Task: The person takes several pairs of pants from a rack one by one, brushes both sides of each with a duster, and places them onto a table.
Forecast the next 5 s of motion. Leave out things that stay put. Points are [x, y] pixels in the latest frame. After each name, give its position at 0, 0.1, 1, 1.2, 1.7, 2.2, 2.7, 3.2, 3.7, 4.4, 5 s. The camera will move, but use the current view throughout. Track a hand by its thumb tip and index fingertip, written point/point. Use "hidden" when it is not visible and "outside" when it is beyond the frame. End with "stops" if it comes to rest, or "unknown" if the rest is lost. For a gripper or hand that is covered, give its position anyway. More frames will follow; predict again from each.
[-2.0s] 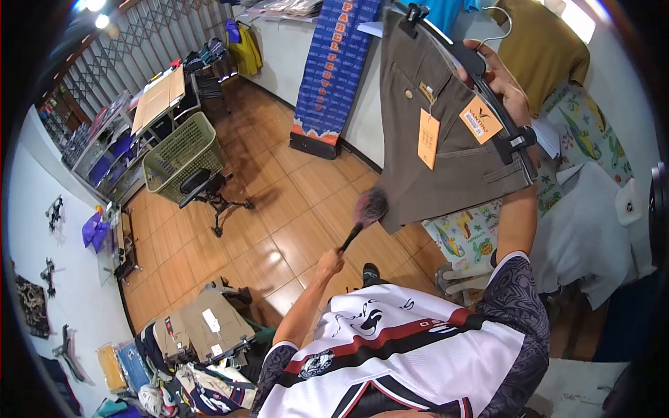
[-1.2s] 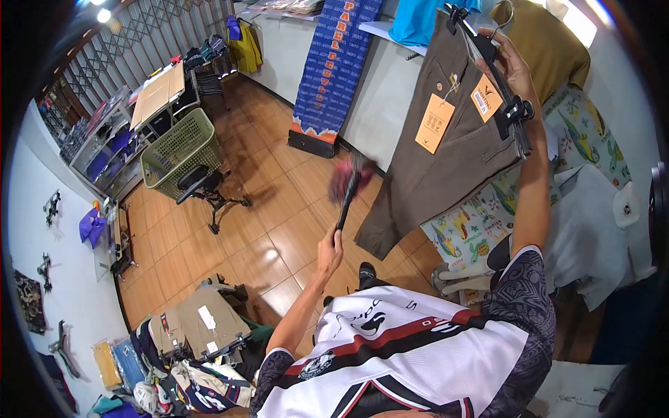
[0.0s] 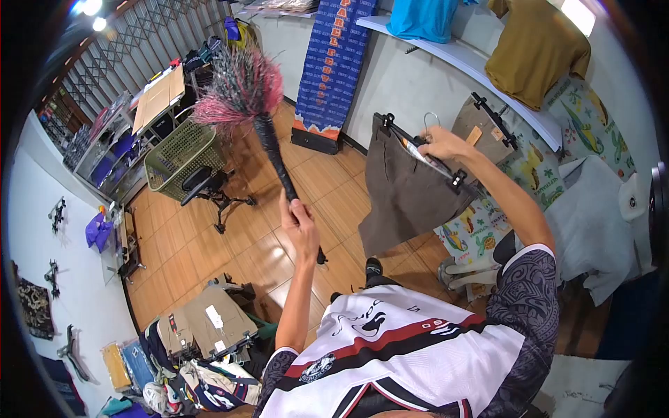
pink and black feather duster: [256, 115] [276, 106] [393, 213] [393, 143] [374, 179] [364, 209] [370, 220] [363, 216] [262, 293] [296, 368] [290, 360]
dark brown pants on a clip hanger: [408, 193] [407, 192] [451, 142] [454, 148] [456, 149] [462, 154] [447, 145] [411, 140] [298, 186] [183, 239] [169, 287]
left hand: [297, 200]/[289, 185] [317, 200]/[307, 184] [360, 244]/[361, 236] [373, 208]/[371, 195] [363, 216]/[362, 207] [350, 233]/[348, 224] [342, 254]/[341, 248] [341, 261]/[339, 254] [280, 328]/[280, 326] [317, 368]/[322, 368] [310, 355]/[319, 351]
right hand: [421, 150]/[418, 142] [421, 150]/[419, 141] [482, 65]/[469, 57] [481, 68]/[468, 59] [491, 76]/[475, 60] [487, 64]/[469, 54] [478, 48]/[458, 41] [419, 46]/[389, 33] [243, 154]/[229, 143] [138, 233]/[133, 234] [136, 292]/[133, 292]

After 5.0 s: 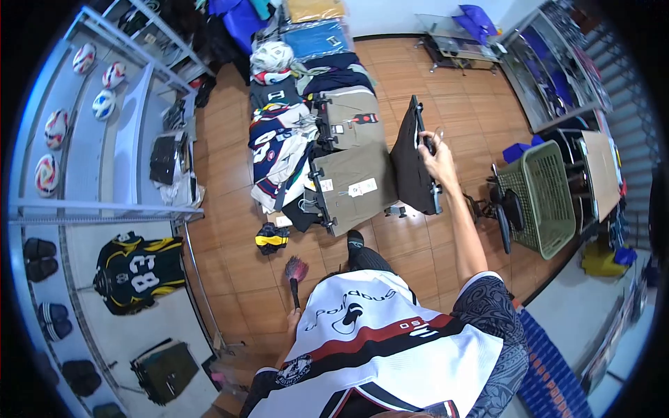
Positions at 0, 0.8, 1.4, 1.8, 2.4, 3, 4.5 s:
pink and black feather duster: [296, 276] [296, 298] [288, 307] [299, 317] [287, 292] [301, 265] [413, 370]
dark brown pants on a clip hanger: [414, 162] [411, 165] [370, 177] [363, 182] [361, 187] stops
left hand: [297, 305]/[298, 309] [308, 328]/[311, 331] [304, 337]/[310, 339] [312, 347]/[314, 350] [293, 326]/[298, 329] [289, 287]/[290, 290] [390, 369]/[390, 361]
right hand: [422, 147]/[423, 137] [415, 139]/[412, 131] [338, 190]/[335, 178] [324, 206]/[321, 188] [358, 234]/[357, 232] [392, 335]/[388, 335] outside

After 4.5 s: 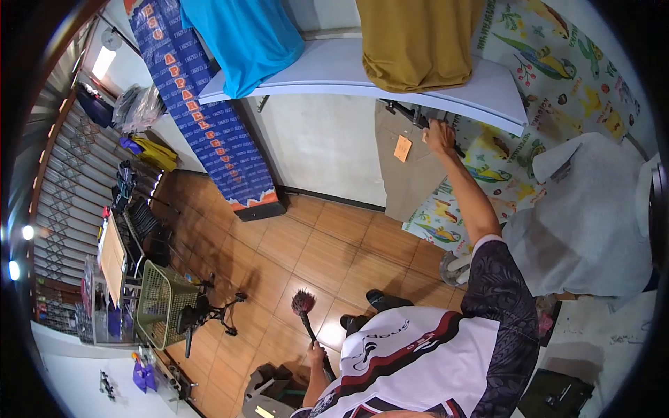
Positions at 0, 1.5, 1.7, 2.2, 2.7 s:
pink and black feather duster: [304, 310] [228, 278] [322, 318] [326, 335] [315, 314]
khaki pants on a clip hanger: [410, 162] outside outside outside outside
left hand: [316, 340]/[315, 339] [286, 354]/[274, 342] [315, 353]/[313, 344] [316, 379]/[312, 369] [316, 369]/[310, 357]
right hand: [425, 130]/[430, 124] [328, 321]/[336, 312] [320, 344]/[325, 336] [274, 373]/[252, 357] outside

